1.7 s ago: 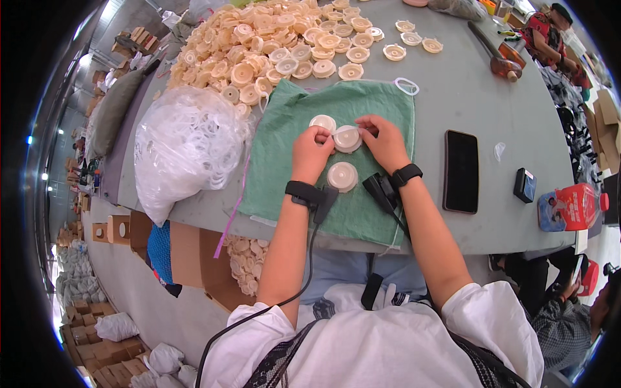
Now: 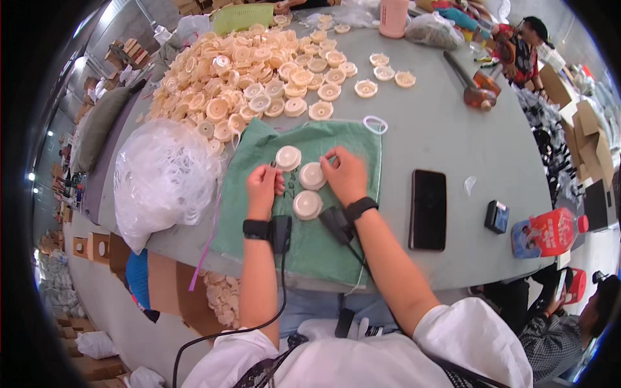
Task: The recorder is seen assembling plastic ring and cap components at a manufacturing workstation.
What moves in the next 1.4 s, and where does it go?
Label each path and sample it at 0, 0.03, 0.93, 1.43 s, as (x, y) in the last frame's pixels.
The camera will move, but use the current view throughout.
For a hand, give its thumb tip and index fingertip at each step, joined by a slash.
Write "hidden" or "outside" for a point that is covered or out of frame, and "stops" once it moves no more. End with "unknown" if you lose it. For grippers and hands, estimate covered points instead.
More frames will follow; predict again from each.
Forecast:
left hand: (277, 166)/(283, 172) (274, 166)/(280, 172) (296, 171)/(299, 172) (296, 171)/(299, 173)

